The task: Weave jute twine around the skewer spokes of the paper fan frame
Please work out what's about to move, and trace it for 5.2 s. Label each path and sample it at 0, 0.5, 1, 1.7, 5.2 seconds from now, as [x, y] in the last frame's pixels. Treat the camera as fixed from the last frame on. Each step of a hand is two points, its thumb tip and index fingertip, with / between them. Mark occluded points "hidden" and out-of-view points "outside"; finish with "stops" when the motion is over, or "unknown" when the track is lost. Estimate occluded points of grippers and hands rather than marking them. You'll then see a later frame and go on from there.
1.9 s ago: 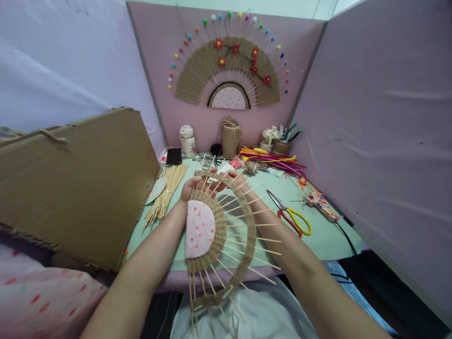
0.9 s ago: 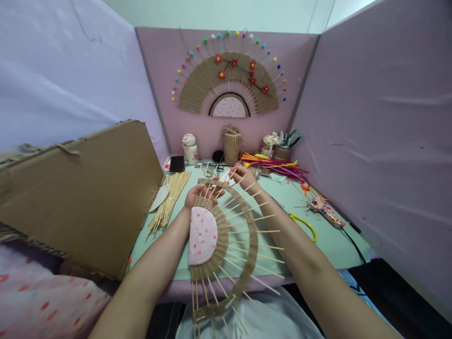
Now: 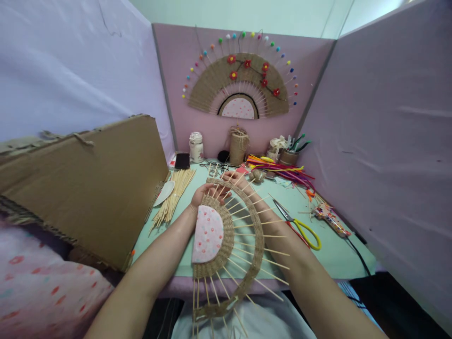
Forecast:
woven skewer fan frame: [228, 240] [230, 241] [230, 241] [233, 240] [239, 239]

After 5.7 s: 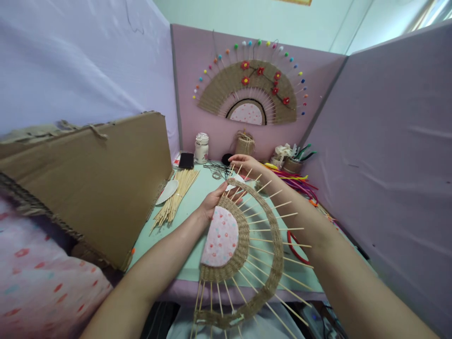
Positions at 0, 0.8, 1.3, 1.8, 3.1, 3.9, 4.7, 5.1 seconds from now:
woven skewer fan frame: [242, 245] [242, 244] [240, 245] [236, 245] [234, 245] [234, 246] [231, 247] [229, 248]
left hand: [228, 183]/[239, 180] [229, 183]/[235, 179] [227, 187]/[230, 179] [225, 179]/[226, 182] [227, 182]/[225, 179] [225, 182]/[224, 179] [221, 180]/[228, 179] [221, 185]/[229, 181]
right hand: [231, 163]/[230, 160] [241, 170]/[242, 168] unknown

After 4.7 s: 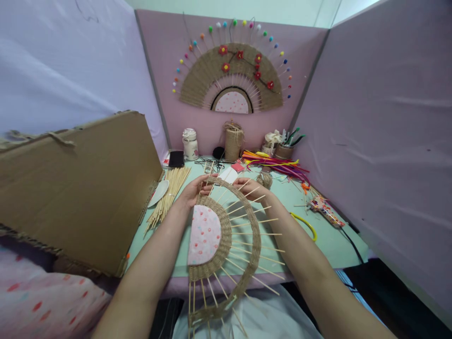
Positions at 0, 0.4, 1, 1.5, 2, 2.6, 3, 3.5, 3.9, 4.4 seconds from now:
left hand: [210, 175]/[217, 173] [210, 181]/[219, 175] [211, 181]/[218, 173] [208, 179]/[214, 173] [205, 176]/[220, 176] [197, 179]/[214, 176] [197, 178]/[214, 177] [198, 178]/[215, 178] [194, 186]/[210, 176] [201, 206]/[219, 189]
right hand: [232, 190]/[232, 188] [235, 185]/[236, 184] [244, 169]/[243, 166] [236, 188]/[233, 188] [236, 195]/[232, 194] [236, 196]/[233, 195] [253, 180]/[250, 183] [262, 176]/[256, 174] [253, 190]/[249, 189] [248, 208]/[242, 207]

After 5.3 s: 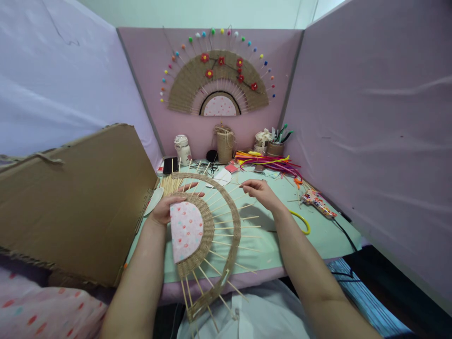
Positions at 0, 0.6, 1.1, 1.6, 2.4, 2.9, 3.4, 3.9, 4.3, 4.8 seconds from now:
woven skewer fan frame: [208, 229] [208, 223] [209, 218] [200, 215] [183, 209] [185, 209] [188, 210] [215, 207] [221, 219] [221, 219]
ball of jute twine: [253, 182] [253, 182] [253, 182] [247, 182] [242, 181] [237, 189] [236, 190] [258, 170] [256, 171] [234, 183]
right hand: [243, 187]/[241, 188] [245, 180]/[235, 189] [239, 190]/[230, 196] [244, 197]/[242, 181] [248, 189]/[241, 175] [242, 191]/[241, 184] [241, 189]/[238, 188] [265, 174]/[262, 173] [259, 177]/[257, 174] [239, 187]/[236, 183]

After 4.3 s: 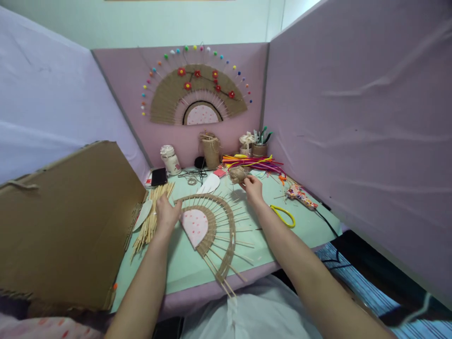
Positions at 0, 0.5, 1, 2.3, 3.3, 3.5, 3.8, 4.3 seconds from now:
ball of jute twine: [238, 174] [218, 188] [221, 189] [222, 188] [192, 183] [194, 184] [204, 189] [214, 192]
left hand: [185, 198]/[175, 191] [218, 195]/[213, 191] [218, 195]/[211, 192] [218, 195]/[217, 191] [192, 189]/[187, 191] [195, 189]/[190, 192] [201, 188]/[200, 188] [205, 190]/[206, 188]
right hand: [245, 178]/[243, 176] [226, 191]/[223, 187] [230, 190]/[228, 186] [227, 187]/[228, 187] unknown

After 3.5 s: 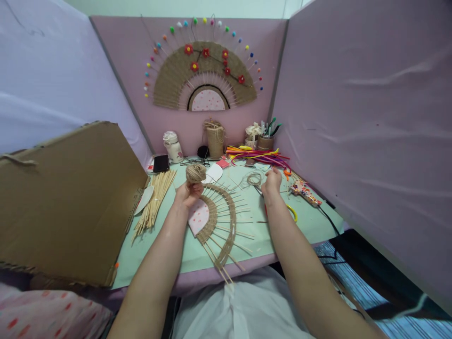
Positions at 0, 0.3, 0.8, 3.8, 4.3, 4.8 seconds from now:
ball of jute twine: [196, 173] [206, 179] [216, 183] [190, 156] stops
thick coil of jute twine: hidden hidden hidden [260, 159] [267, 176] [267, 176]
left hand: [196, 178]/[191, 180] [203, 177]/[202, 177] [207, 179]/[208, 177] [195, 163]/[191, 161] [188, 195]/[180, 187] [184, 193]/[184, 190]

